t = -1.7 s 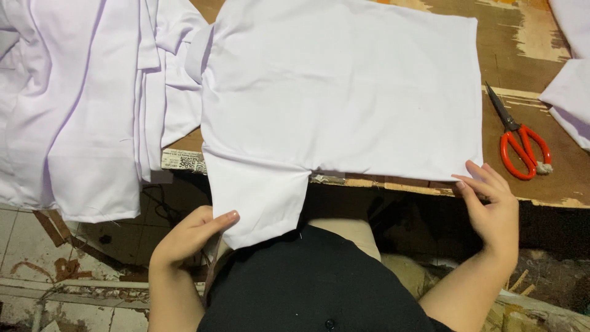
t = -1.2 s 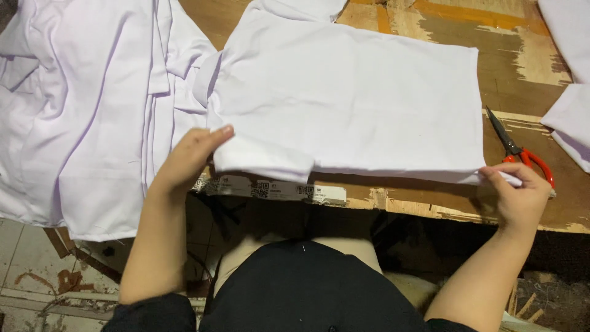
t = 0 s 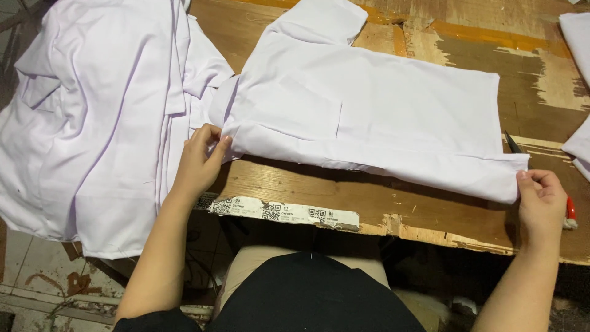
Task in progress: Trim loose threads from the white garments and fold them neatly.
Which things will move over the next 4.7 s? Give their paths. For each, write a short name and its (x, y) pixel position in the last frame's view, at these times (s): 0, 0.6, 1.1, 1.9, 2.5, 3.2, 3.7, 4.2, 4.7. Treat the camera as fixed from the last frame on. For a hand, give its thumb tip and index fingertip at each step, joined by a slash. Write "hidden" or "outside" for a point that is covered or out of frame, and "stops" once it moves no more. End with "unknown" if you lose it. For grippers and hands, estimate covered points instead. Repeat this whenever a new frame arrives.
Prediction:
white short-sleeved shirt: (360, 115) (364, 129) (362, 123) (365, 123) (367, 126) (369, 127) (368, 126) (376, 123) (376, 123)
left hand: (227, 138)/(223, 145) (266, 119)/(239, 131) (264, 98)/(256, 105) (226, 151)/(218, 159) (207, 145)/(211, 137) (238, 147)/(230, 159) (241, 143)/(235, 144) (344, 201)/(348, 164) (323, 168)/(328, 153)
right hand: (522, 173)/(525, 177) (495, 184)/(498, 184) (500, 178)/(505, 179) (496, 195)/(501, 204) (502, 198)/(507, 201) (500, 192)/(504, 199) (497, 196)/(502, 202) (349, 202)/(350, 171) (363, 187)/(366, 162)

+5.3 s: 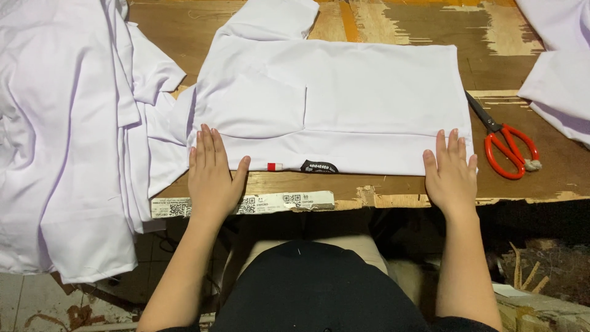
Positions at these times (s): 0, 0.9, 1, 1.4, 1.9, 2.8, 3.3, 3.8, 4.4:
white short-sleeved shirt: (328, 105) (328, 105) (328, 105) (330, 110) (333, 116) (332, 116) (332, 116) (335, 115) (329, 110)
left hand: (248, 158)/(216, 132) (247, 159)/(224, 135) (238, 163)/(221, 139) (190, 170)/(189, 163) (199, 167)/(199, 164) (199, 173)/(193, 181) (259, 124)/(261, 125) (235, 77)/(258, 113) (241, 123)/(238, 116)
right hand: (427, 151)/(441, 134) (441, 153)/(452, 135) (439, 155)/(453, 136) (463, 165)/(460, 158) (432, 174)/(435, 157) (440, 176)/(442, 161) (323, 116)/(325, 107) (301, 103)/(299, 94) (304, 125)/(300, 120)

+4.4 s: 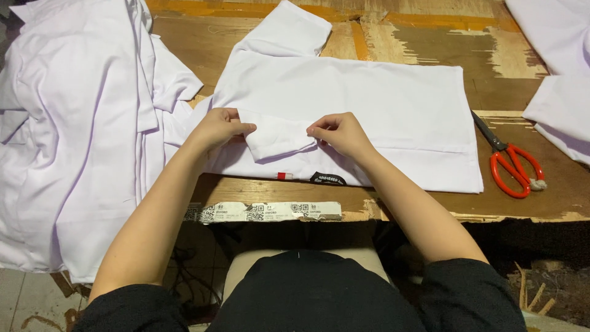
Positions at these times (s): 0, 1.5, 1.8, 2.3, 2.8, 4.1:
white short-sleeved shirt: (336, 122) (335, 135) (336, 144) (341, 148) (338, 157) (341, 150)
left hand: (251, 130)/(249, 123) (249, 64)/(239, 60) (243, 59)/(239, 58) (228, 85)/(229, 81) (233, 135)/(223, 142) (226, 122)/(221, 129)
right hand: (313, 135)/(308, 130) (448, 97)/(464, 84) (452, 98)/(461, 87) (494, 121)/(508, 112) (466, 133)/(479, 129) (460, 154)/(460, 161)

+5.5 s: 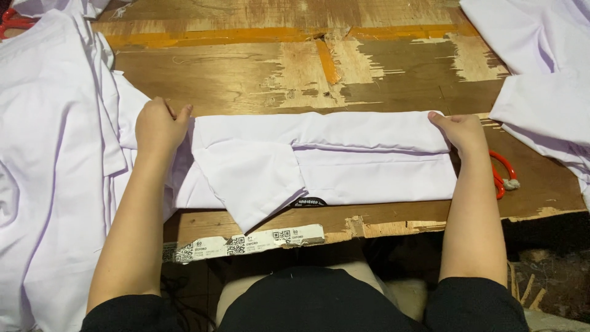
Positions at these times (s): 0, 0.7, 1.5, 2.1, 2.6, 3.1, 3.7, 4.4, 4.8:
left hand: (187, 106)/(172, 118) (185, 121)/(182, 131) (184, 130)/(192, 132) (185, 125)/(196, 122) (196, 109)/(200, 104) (237, 144)/(221, 117) (227, 117)/(212, 124) (287, 144)/(278, 124) (284, 145)/(273, 123)
right hand: (429, 115)/(442, 131) (427, 116)/(430, 117) (443, 126)/(445, 133) (438, 129)/(443, 129) (444, 120)/(447, 140) (441, 118)/(446, 132) (409, 108)/(421, 128) (333, 133)/(341, 116) (415, 136)/(433, 125)

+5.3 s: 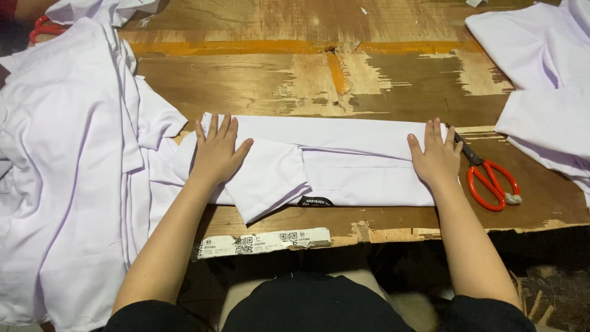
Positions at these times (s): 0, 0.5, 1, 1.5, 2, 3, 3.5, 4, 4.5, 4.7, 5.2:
left hand: (251, 138)/(236, 122) (238, 210)/(256, 177) (234, 168)/(233, 178) (232, 149)/(223, 145) (227, 171)/(225, 160) (211, 61)/(186, 24) (228, 127)/(229, 120) (198, 84)/(197, 83) (243, 81)/(241, 81) (230, 83)/(228, 84) (257, 103)/(250, 80)
right hand: (410, 135)/(429, 124) (313, 178)/(279, 161) (306, 160)/(292, 152) (292, 143)/(295, 119) (249, 167)/(244, 142) (251, 171)/(245, 146) (250, 170)/(244, 147) (249, 172)/(244, 148) (251, 170)/(245, 145) (253, 169)/(246, 144) (278, 135)/(275, 110)

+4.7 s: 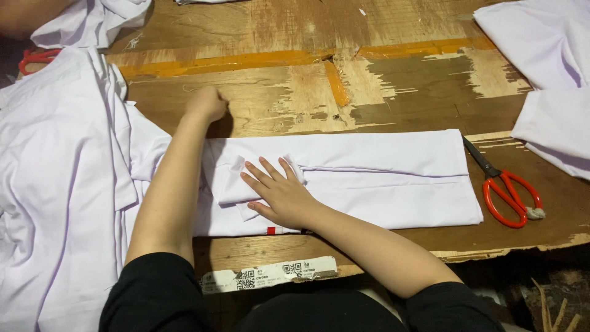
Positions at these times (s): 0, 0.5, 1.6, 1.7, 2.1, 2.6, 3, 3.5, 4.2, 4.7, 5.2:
left hand: (224, 105)/(223, 105) (251, 134)/(242, 109) (272, 163)/(257, 143) (273, 163)/(258, 144) (270, 162)/(255, 144) (269, 164)/(255, 146) (287, 203)/(268, 174) (278, 211)/(265, 180) (205, 217)/(187, 202) (192, 247)/(189, 232) (279, 246)/(264, 216)
right hand: (250, 205)/(242, 177) (274, 170)/(270, 143) (405, 140)/(412, 124) (435, 134)/(446, 118) (365, 129)/(374, 108) (457, 97)/(485, 93) (328, 209)/(333, 172) (449, 192)/(467, 175) (345, 227)/(356, 191) (403, 214)/(434, 203) (325, 219)/(323, 215)

